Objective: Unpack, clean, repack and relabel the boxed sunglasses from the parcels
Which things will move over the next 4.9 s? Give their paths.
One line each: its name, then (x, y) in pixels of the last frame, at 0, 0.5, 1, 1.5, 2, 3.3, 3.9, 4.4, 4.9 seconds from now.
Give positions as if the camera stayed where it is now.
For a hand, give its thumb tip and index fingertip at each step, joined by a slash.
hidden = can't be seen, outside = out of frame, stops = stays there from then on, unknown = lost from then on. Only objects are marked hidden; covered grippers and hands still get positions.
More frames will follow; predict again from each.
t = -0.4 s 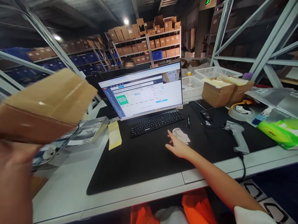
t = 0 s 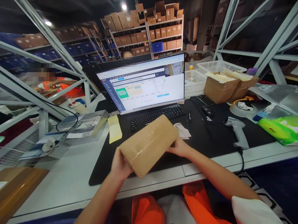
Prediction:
small brown cardboard parcel: (148, 145) (149, 141) (148, 141) (152, 139) (149, 140) (146, 140) (144, 139) stops
black utility knife: (205, 123) (205, 123) (205, 123) (205, 123) (205, 123) (205, 127) (193, 138) (163, 159) (161, 157)
left hand: (123, 143)/(132, 138) (120, 145)/(123, 136) (124, 132)/(127, 130) (131, 127)/(134, 126) (146, 147)/(139, 132) (149, 146)/(149, 133) (152, 155)/(151, 144) (150, 155)/(148, 147) (150, 155)/(150, 144)
right hand: (165, 147)/(164, 128) (170, 133)/(164, 137) (167, 135)/(170, 151) (166, 137)/(172, 149) (181, 140)/(180, 136) (203, 130)/(208, 129) (195, 145)/(201, 145) (174, 166)/(171, 158) (172, 163)/(169, 155)

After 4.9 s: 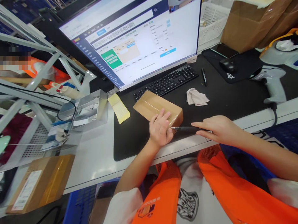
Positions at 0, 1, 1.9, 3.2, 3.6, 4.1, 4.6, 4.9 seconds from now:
small brown cardboard parcel: (158, 110) (158, 112) (159, 111) (134, 125) (145, 120) (141, 121) stops
black utility knife: (188, 129) (208, 107) (195, 121) (150, 112) (177, 132) (174, 125) (173, 122) (179, 107)
left hand: (170, 129)/(170, 117) (171, 126)/(170, 116) (170, 125)/(172, 117) (110, 132)/(110, 124) (126, 121)/(122, 113) (162, 130)/(148, 118) (162, 130)/(149, 119) (157, 132)/(148, 120)
right hand: (197, 132)/(190, 124) (212, 111)/(207, 105) (200, 122)/(194, 115) (154, 106)/(159, 111) (184, 129)/(182, 128) (182, 123)/(180, 119) (179, 118)/(177, 114) (186, 105)/(185, 102)

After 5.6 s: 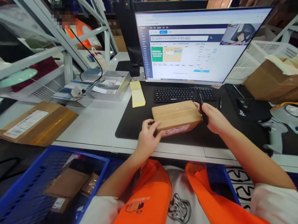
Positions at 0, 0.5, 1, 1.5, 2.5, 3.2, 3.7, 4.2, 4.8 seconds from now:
small brown cardboard parcel: (177, 118) (171, 116) (172, 117) (177, 119) (174, 117) (177, 118) (175, 116) (183, 113) (194, 113)
black utility knife: (202, 106) (171, 121) (190, 117) (223, 113) (231, 116) stops
silver box sleeve with sunglasses print: hidden hidden hidden hidden (188, 116) (188, 116) (188, 116) (198, 115) hidden
left hand: (160, 129)/(159, 121) (167, 130)/(171, 125) (167, 131)/(172, 125) (174, 115)/(177, 105) (174, 97)/(169, 101) (163, 123)/(160, 125) (156, 137)/(143, 113) (166, 121)/(162, 121) (172, 105)/(181, 106)
right hand: (201, 104)/(199, 111) (178, 124)/(173, 118) (197, 121)/(193, 114) (217, 112)/(217, 109) (194, 120)/(194, 116) (187, 118)/(190, 120) (205, 128)/(205, 115) (200, 139)/(198, 125) (206, 118)/(208, 83)

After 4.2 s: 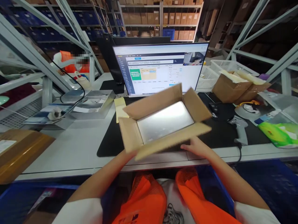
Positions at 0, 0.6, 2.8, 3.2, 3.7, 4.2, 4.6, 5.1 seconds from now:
small brown cardboard parcel: (163, 123) (171, 121) (68, 124) stops
silver box sleeve with sunglasses print: (165, 122) hidden (179, 121) (168, 125) (159, 118) (159, 116) (160, 116) (168, 117)
left hand: (148, 132)/(145, 133) (151, 117)/(160, 117) (105, 152)/(70, 131) (151, 140)/(148, 121) (142, 115)/(147, 119) (143, 119)/(144, 115) (141, 116)/(144, 114) (128, 111)/(129, 112)
right hand: (180, 144)/(179, 131) (177, 124)/(173, 96) (172, 124)/(170, 121) (183, 125)/(177, 121) (176, 119)/(175, 113) (176, 119)/(179, 124) (180, 117)/(182, 123) (189, 112)/(191, 117)

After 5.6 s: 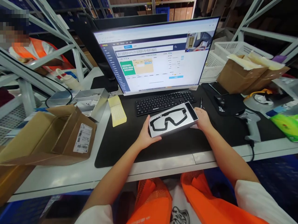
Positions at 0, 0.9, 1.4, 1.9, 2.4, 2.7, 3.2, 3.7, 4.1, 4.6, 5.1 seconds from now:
silver box sleeve with sunglasses print: (169, 120) (157, 131) (157, 137) (150, 136) (147, 139) (137, 145) (59, 141) (103, 127) (104, 125) (100, 127) (100, 127)
silver inner box tray: (192, 113) (182, 136) (188, 138) (180, 133) (178, 138) (176, 139) (180, 126) (180, 130) (185, 130) (170, 130) (173, 124)
black sunglasses case: hidden hidden hidden hidden hidden hidden (186, 119) (179, 125) (185, 125) (169, 127) (150, 117)
left hand: (160, 139)/(148, 115) (142, 145)/(131, 117) (139, 155)/(127, 128) (133, 156)/(116, 132) (130, 160)/(111, 134) (116, 167)/(93, 143) (32, 193)/outside (103, 134)/(104, 124) (110, 132)/(95, 126) (187, 145)/(184, 131) (150, 126)/(132, 104)
right hand: (192, 109)/(196, 116) (178, 147)/(170, 120) (183, 149)/(175, 121) (179, 145)/(171, 119) (172, 154)/(163, 121) (174, 152)/(164, 126) (184, 135)/(178, 115) (185, 134)/(181, 116) (194, 134)/(193, 112) (178, 138)/(184, 104) (184, 134)/(191, 104)

